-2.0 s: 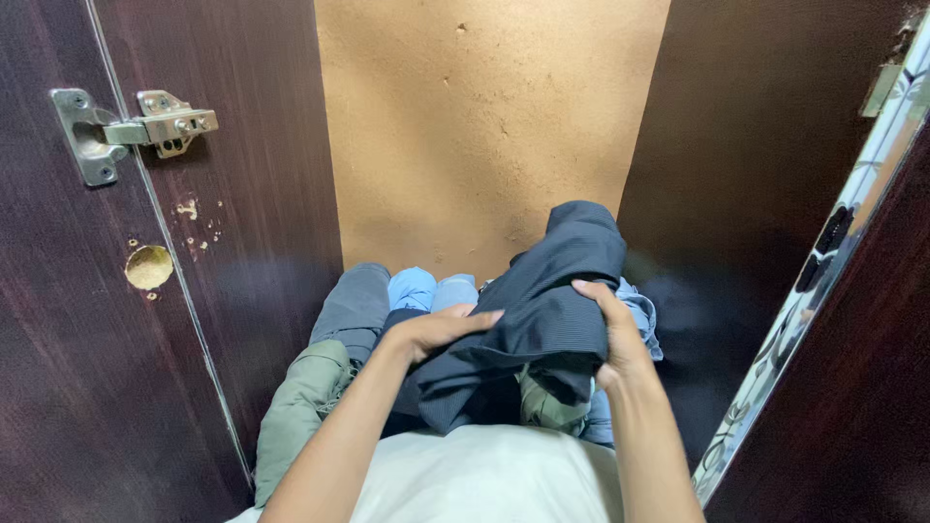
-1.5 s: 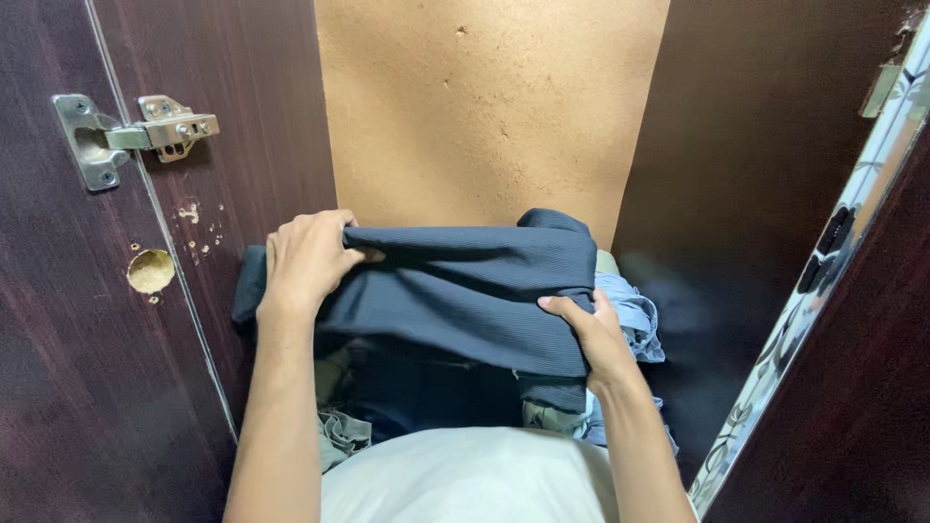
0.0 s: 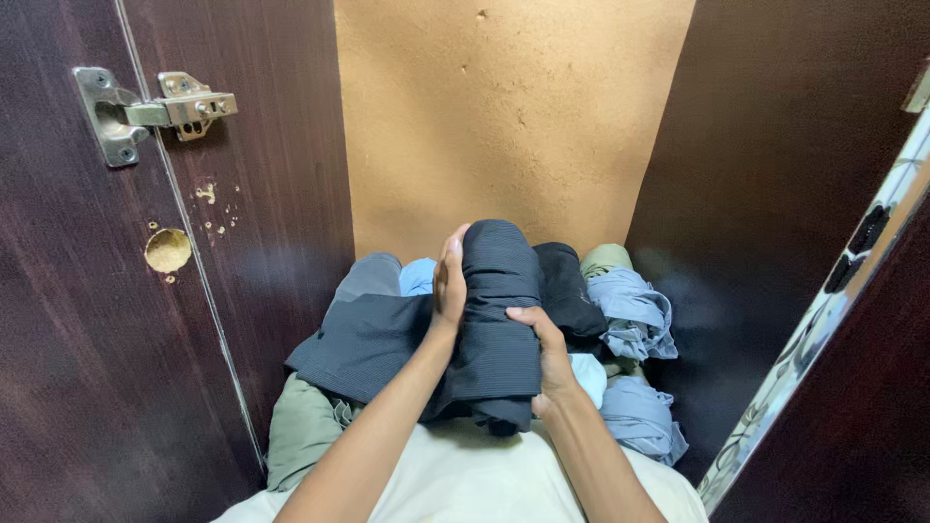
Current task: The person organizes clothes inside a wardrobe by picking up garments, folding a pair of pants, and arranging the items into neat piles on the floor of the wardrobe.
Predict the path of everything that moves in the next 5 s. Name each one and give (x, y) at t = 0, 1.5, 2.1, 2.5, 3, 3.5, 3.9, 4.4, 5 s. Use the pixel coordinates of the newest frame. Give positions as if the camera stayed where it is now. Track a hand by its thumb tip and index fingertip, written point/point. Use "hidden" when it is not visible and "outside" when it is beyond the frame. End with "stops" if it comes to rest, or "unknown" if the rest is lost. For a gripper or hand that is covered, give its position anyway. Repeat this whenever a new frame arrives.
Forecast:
dark gray pants: (480, 331) (490, 320) (488, 329) (469, 345) (486, 325) (475, 327) (480, 331) (474, 350) (502, 313)
left hand: (449, 245)/(467, 233) (450, 230)/(440, 259) (448, 235)/(458, 260) (462, 237)/(454, 259) (463, 236)/(473, 253) (445, 228)/(473, 235) (436, 214)/(456, 237) (464, 224)/(454, 251) (461, 235)/(462, 254)
right hand: (516, 308)/(485, 314) (532, 300)/(522, 277) (536, 310)/(491, 305) (463, 327)/(509, 287) (508, 314)/(543, 280) (509, 316)/(509, 285) (517, 320)/(479, 315) (479, 327)/(501, 285) (520, 305)/(530, 277)

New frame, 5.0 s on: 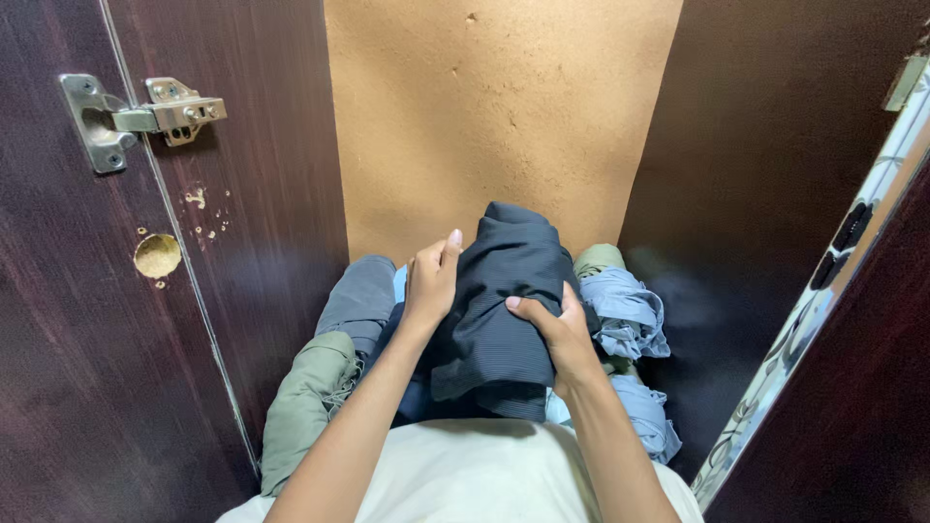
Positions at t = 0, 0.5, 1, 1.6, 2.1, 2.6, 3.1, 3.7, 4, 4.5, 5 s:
dark gray pants: (497, 312) (484, 329) (441, 323) (484, 301) (440, 305) (509, 281) (499, 283) (496, 284) (496, 287) (494, 301) (494, 301)
left hand: (455, 234)/(457, 254) (433, 239)/(466, 237) (404, 223)/(401, 260) (461, 253)/(485, 275) (443, 275)/(384, 279) (507, 295)/(501, 267) (509, 296)/(480, 275) (517, 289)/(507, 256) (516, 289)/(509, 260) (484, 263)/(484, 247) (416, 185)/(401, 184)
right hand: (514, 304)/(524, 276) (522, 309)/(480, 309) (441, 349)/(475, 303) (515, 304)/(491, 301) (437, 386)/(458, 313) (506, 324)/(507, 311) (508, 317)/(505, 313) (517, 299)/(525, 285) (513, 302)/(521, 288) (501, 289)/(522, 292) (525, 252)/(527, 251)

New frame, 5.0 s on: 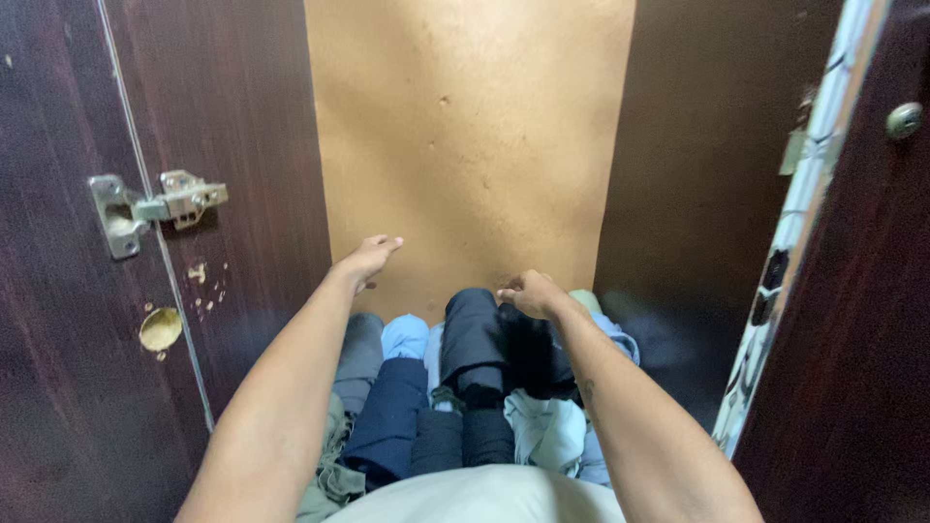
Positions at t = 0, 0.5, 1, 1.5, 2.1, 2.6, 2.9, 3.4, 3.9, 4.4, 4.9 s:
dark gray pants: (474, 343) (474, 343) (474, 343) (474, 343) (474, 343) (474, 343) (474, 343) (472, 331) (452, 337) (484, 346) (494, 331)
left hand: (399, 240)/(385, 239) (350, 196)/(347, 209) (274, 193)/(311, 206) (343, 165)/(343, 188) (412, 265)/(405, 221) (410, 276)/(413, 251) (444, 307)/(436, 268) (470, 328)/(448, 309) (458, 316)/(436, 306) (494, 311)/(468, 293) (460, 310)/(462, 316)
right hand: (501, 296)/(504, 294) (555, 203)/(546, 215) (625, 229)/(602, 210) (590, 193)/(569, 207) (521, 279)/(540, 261) (497, 266)/(508, 269) (485, 309)/(494, 299) (479, 336)/(501, 316) (475, 330)/(473, 310) (505, 322)/(487, 321) (547, 314)/(516, 307)

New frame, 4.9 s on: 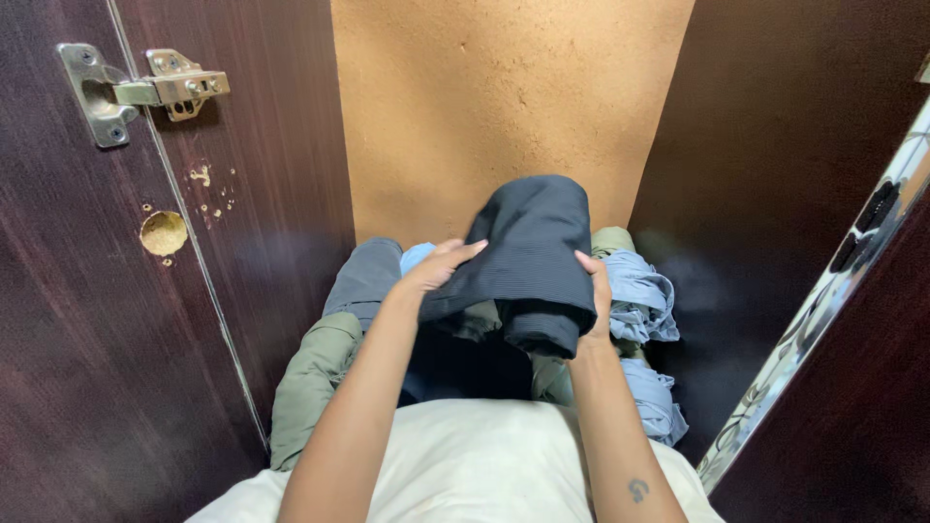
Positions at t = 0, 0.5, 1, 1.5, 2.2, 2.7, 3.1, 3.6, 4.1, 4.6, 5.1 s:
dark gray pants: (523, 264) (461, 307) (457, 321) (459, 294) (462, 286) (457, 312) (454, 291) (472, 297) (449, 310) (449, 320) (460, 312)
left hand: (483, 244)/(485, 251) (377, 286)/(374, 269) (490, 254)/(472, 245) (425, 223)/(447, 232) (424, 238)/(399, 227) (468, 244)/(459, 236) (425, 225)/(464, 238) (453, 231)/(438, 229) (447, 252)/(421, 220) (448, 246)/(449, 248) (429, 226)/(440, 243)
right hand: (583, 251)/(547, 243) (501, 303)/(535, 280) (491, 296)/(506, 285) (500, 279)/(473, 293) (508, 296)/(540, 275) (479, 304)/(515, 279) (500, 286)/(489, 278) (502, 286)/(491, 282) (496, 319)/(539, 290) (481, 294)/(485, 302) (503, 292)/(475, 304)

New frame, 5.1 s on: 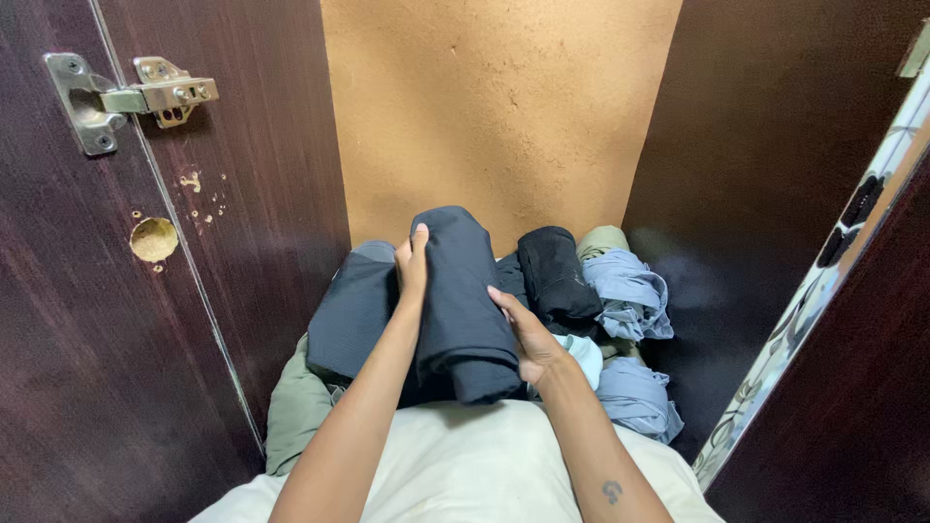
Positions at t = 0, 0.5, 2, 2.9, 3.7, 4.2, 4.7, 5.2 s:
dark gray pants: (450, 312) (440, 310) (442, 311) (441, 326) (441, 306) (438, 335) (448, 308) (447, 322)
left hand: (421, 227)/(432, 244) (422, 243)/(398, 243) (416, 236)/(396, 248) (443, 243)/(434, 244) (440, 234)/(417, 237) (481, 264)/(464, 243) (441, 232)/(454, 230) (468, 264)/(452, 241)
right hand: (494, 292)/(467, 304) (488, 311)/(537, 274) (500, 301)/(537, 274) (466, 285)/(475, 277) (499, 297)/(536, 270) (494, 320)/(520, 295) (499, 283)/(482, 295) (518, 297)/(542, 279)

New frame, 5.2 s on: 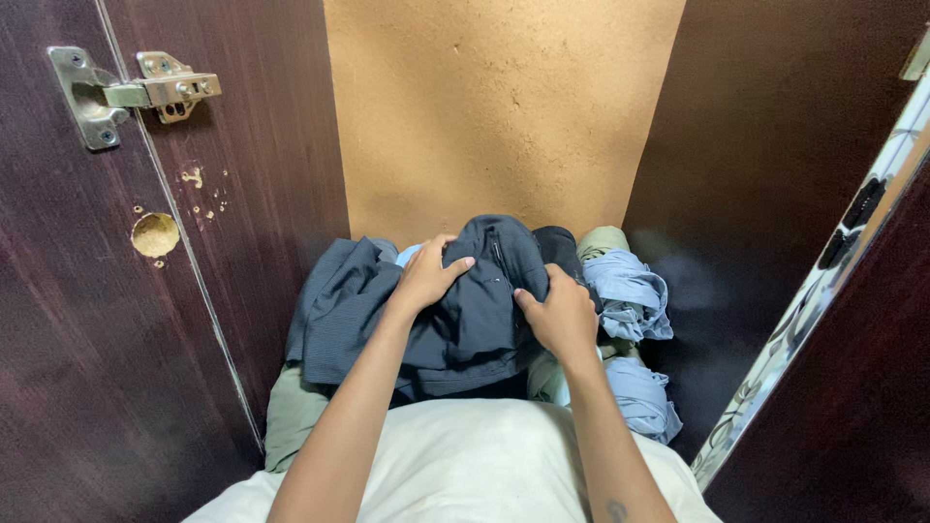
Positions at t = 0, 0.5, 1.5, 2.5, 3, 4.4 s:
dark gray pants: (448, 320) (441, 331) (438, 319) (420, 315) (476, 289) (504, 75)
left hand: (470, 261)/(454, 238) (481, 251)/(471, 249) (426, 245)/(443, 247) (517, 282)/(519, 281) (407, 213)/(414, 216) outside
right hand: (520, 295)/(544, 277) (484, 324)/(496, 291) (440, 365)/(450, 282) (511, 303)/(513, 282) (597, 267)/(587, 261) outside

